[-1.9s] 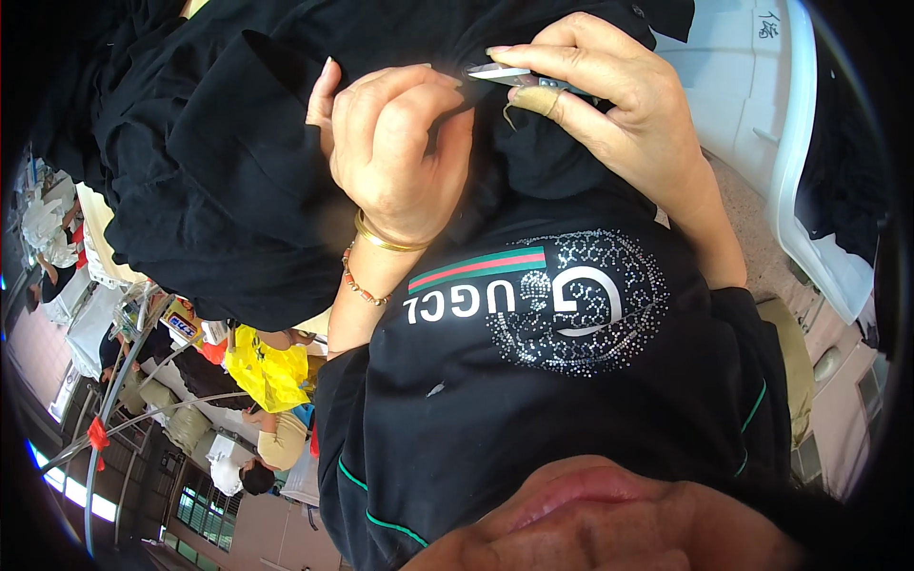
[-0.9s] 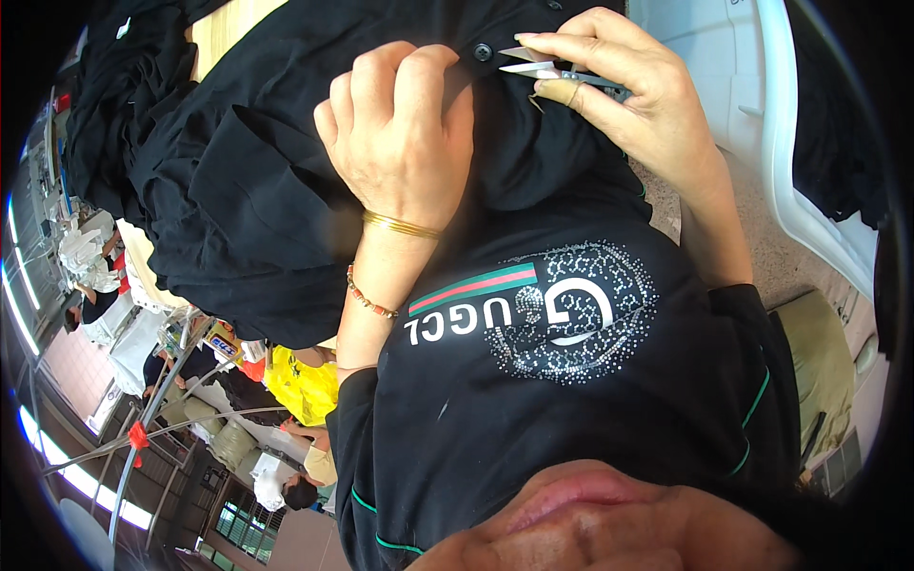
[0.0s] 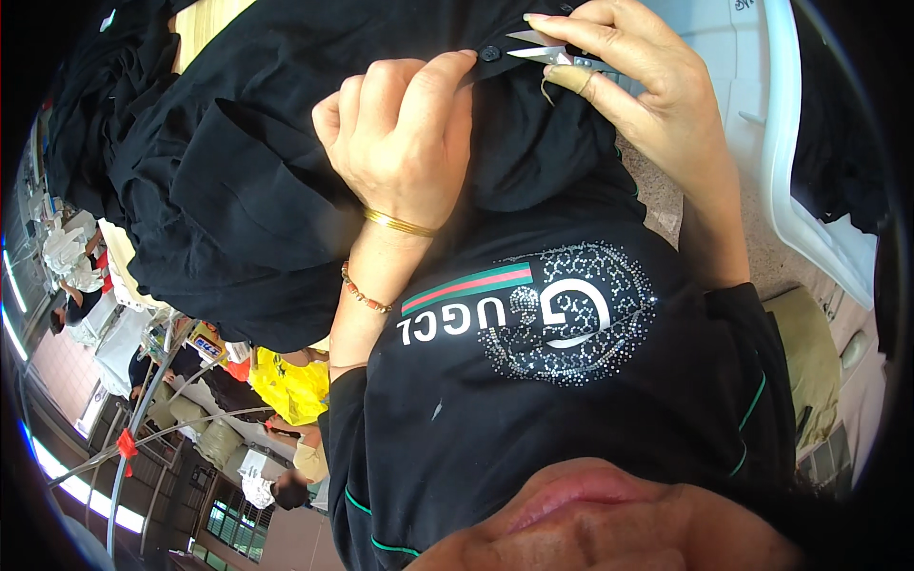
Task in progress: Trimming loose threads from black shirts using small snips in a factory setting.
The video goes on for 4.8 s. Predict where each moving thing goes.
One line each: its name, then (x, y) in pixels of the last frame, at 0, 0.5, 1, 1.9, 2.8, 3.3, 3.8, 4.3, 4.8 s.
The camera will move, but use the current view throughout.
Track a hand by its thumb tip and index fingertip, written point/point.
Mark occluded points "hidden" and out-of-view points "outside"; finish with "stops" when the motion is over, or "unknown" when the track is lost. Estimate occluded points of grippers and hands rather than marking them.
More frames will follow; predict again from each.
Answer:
small metal thread snips: (563, 56) (552, 59) (551, 60) (543, 61) (570, 69) (530, 56) (527, 61) (525, 64) (523, 67)
black button-up shirt: (293, 160) (296, 164) (295, 162) (296, 161) (298, 160) (292, 179) stops
left hand: (453, 82)/(464, 60) (451, 83)/(469, 61) (454, 80)/(470, 62) (459, 84)/(468, 62) (457, 79)/(465, 58) (443, 96)/(448, 67) stops
right hand: (560, 75)/(542, 22) (552, 79)/(533, 29) (553, 78)/(530, 30) (535, 78)/(517, 31) (559, 85)/(528, 31) (520, 78)/(491, 22) (523, 85)/(479, 33) (519, 85)/(478, 33) (513, 90)/(479, 34)

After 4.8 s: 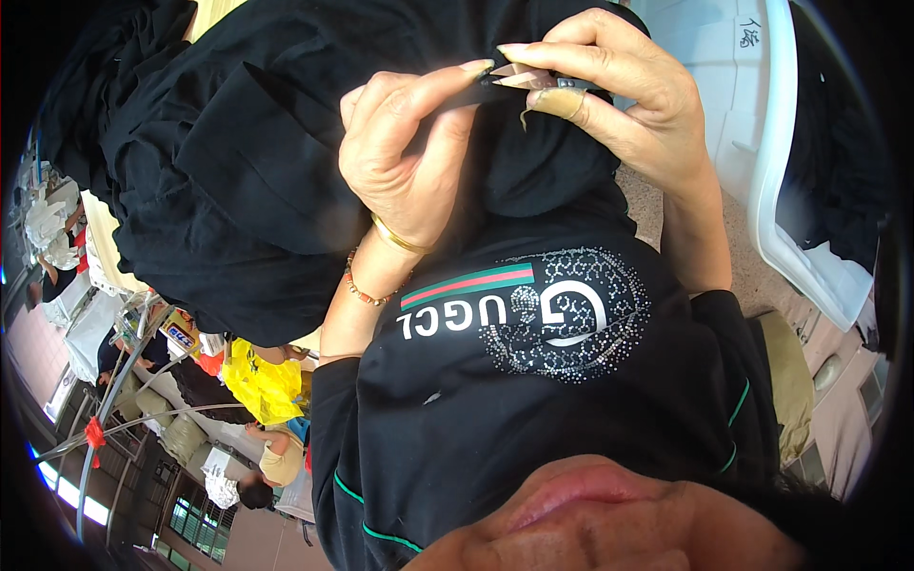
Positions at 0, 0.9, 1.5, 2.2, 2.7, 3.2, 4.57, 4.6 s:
small metal thread snips: (550, 80) (543, 64) (610, 41) (577, 49) (578, 62) (574, 62) (580, 20) (578, 19)
black button-up shirt: (303, 160) (302, 163) (270, 159) (299, 153) (316, 153) (317, 155) (309, 116) (309, 116)
left hand: (468, 98)/(470, 72) (466, 92)/(468, 66) (379, 78)/(361, 24) (451, 59)/(472, 39) (458, 68)/(488, 41) (460, 69)/(488, 43) outside (485, 2)/outside
right hand: (536, 100)/(514, 43) (537, 80)/(513, 37) (580, 62)/(574, 5) (560, 59)/(548, 16) (567, 77)/(547, 34) (566, 77)/(545, 34) (581, 36)/outside (579, 36)/outside

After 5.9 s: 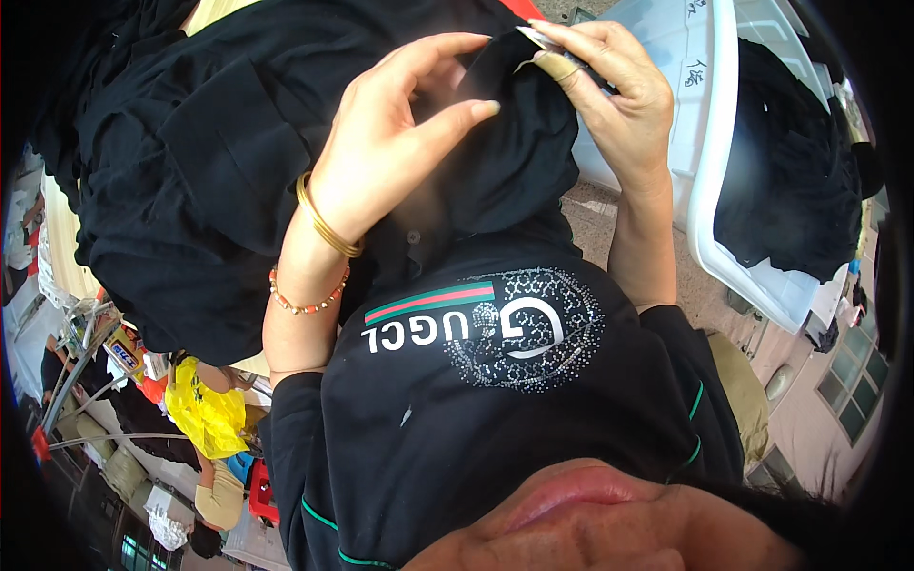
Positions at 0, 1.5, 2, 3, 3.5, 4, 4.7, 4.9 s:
small metal thread snips: (560, 51) (522, 84) (459, 121) (601, 70) (598, 35) (573, 67) (537, 97) (563, 91)
black button-up shirt: (293, 150) (268, 192) (247, 205) (229, 157) (258, 168) (277, 175) (259, 177) (224, 163)
left hand: (484, 97)/(484, 60) (408, 115)/(406, 101) (381, 90)/(382, 56) (414, 121)/(390, 105) unknown
right hand: (543, 63)/(538, 26) (505, 101)/(497, 52) (467, 132)/(426, 87) (580, 93)/(592, 43) (608, 64)/(618, 29) (564, 82)/(566, 42) (503, 117)/(499, 58) (529, 109)/(530, 52)

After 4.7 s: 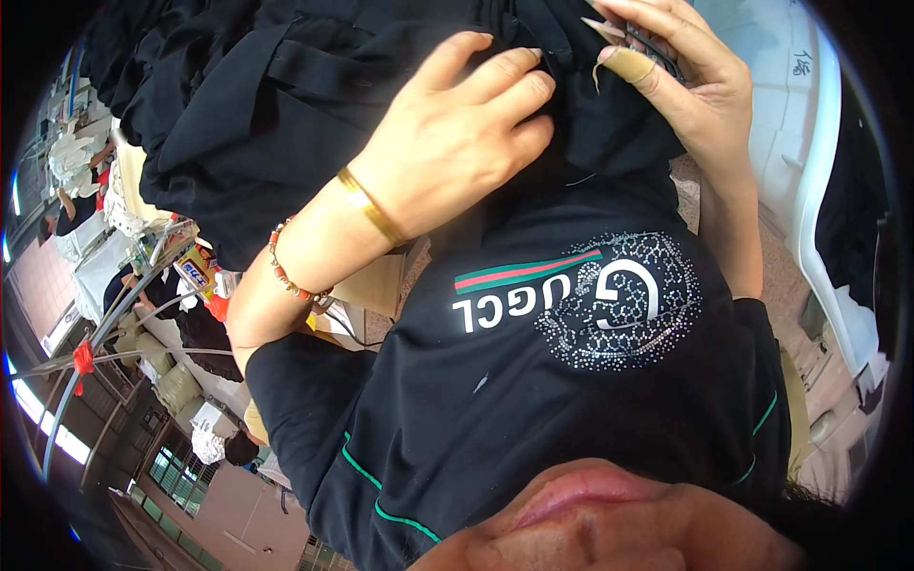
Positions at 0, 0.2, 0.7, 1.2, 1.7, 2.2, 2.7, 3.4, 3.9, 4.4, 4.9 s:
small metal thread snips: (637, 41) (663, 38) (588, 33) (524, 53) (560, 34) (834, 117) (639, 13) (565, 31) (584, 6) (530, 38) (499, 28)
black button-up shirt: (343, 100) (303, 82) (388, 93) (400, 100) (417, 98) (465, 177) (459, 124) (465, 128) (445, 142) (385, 156) (414, 147)
left hand: (502, 138)/(540, 116) (501, 97)/(514, 88) outside (369, 13)/outside (365, 1)/outside (535, 82)/(560, 43) (468, 20)/(497, 6) (474, 15)/(505, 0) (404, 44)/(437, 27) (385, 42)/outside (424, 11)/outside
right hand: (602, 58)/outside (629, 52)/outside (570, 58)/outside (521, 72)/(483, 10) (525, 71)/(508, 16) (763, 111)/(772, 94) (612, 35)/outside (573, 52)/(531, 2) (583, 23)/outside (542, 57)/outside (527, 47)/(482, 2)

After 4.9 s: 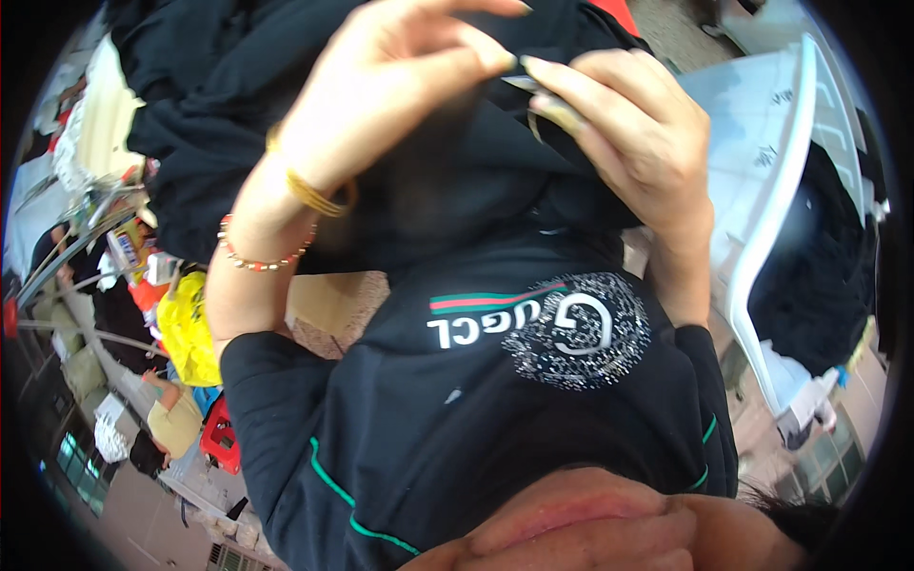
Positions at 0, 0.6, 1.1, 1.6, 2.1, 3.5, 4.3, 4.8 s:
small metal thread snips: (546, 90) (715, 79) (683, 79) (635, 162) hidden (728, 164) (678, 145) (652, 150)
black button-up shirt: (436, 171) (377, 98) (371, 109) (410, 82) (384, 73) (624, 157) (555, 139) (553, 150)
left hand: (495, 53)/(515, 32) (74, 110)/(88, 63) outside (402, 232)/(424, 215) (851, 398)/(817, 363) (697, 105)/(693, 112) (585, 110)/(565, 99) (588, 107)/(579, 89)
right hand: (557, 111)/(546, 66) (700, 85)/(707, 59) (682, 99)/(692, 71) (576, 240)/(565, 113) (656, 222)/(655, 82) (706, 159)/(694, 123) (627, 138)/(641, 90) (617, 157)/(639, 99)

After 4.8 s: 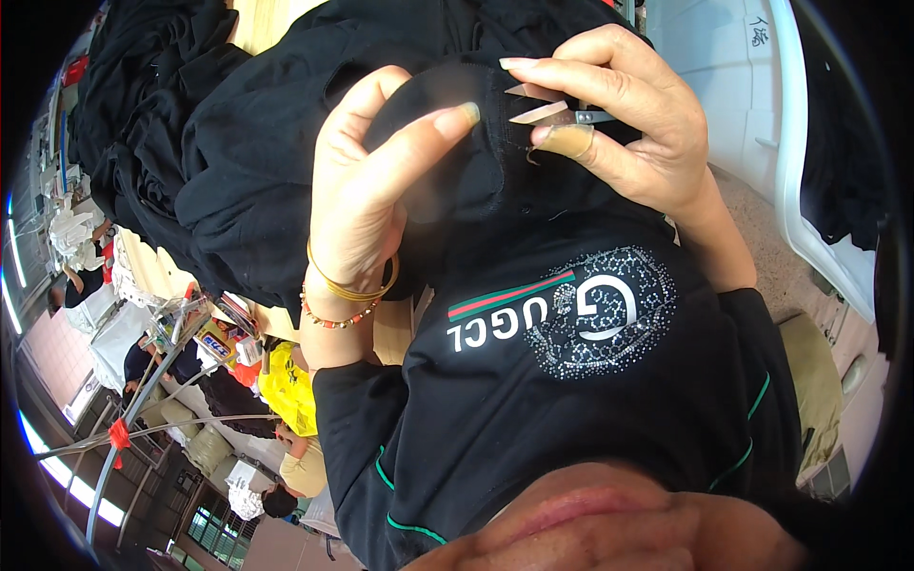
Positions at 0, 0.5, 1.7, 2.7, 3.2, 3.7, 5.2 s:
small metal thread snips: (568, 111) (560, 106) (595, 156) (629, 136) (707, 109) (663, 90) (692, 24)
black button-up shirt: (443, 186) (443, 186) (474, 243) (489, 215) (476, 186) (474, 198) hidden
left hand: (458, 117)/(437, 106) (461, 112)/(439, 102) (502, 172)/(515, 77) (516, 125)/(526, 64) (488, 102)/(505, 81) (493, 98)/(507, 81) unknown
right hand: (540, 137)/(512, 67) (538, 130)/(509, 66) (581, 175)/(549, 120) (573, 173)/(563, 120) (646, 109)/(656, 84) (617, 129)/(605, 39) (686, 32)/outside

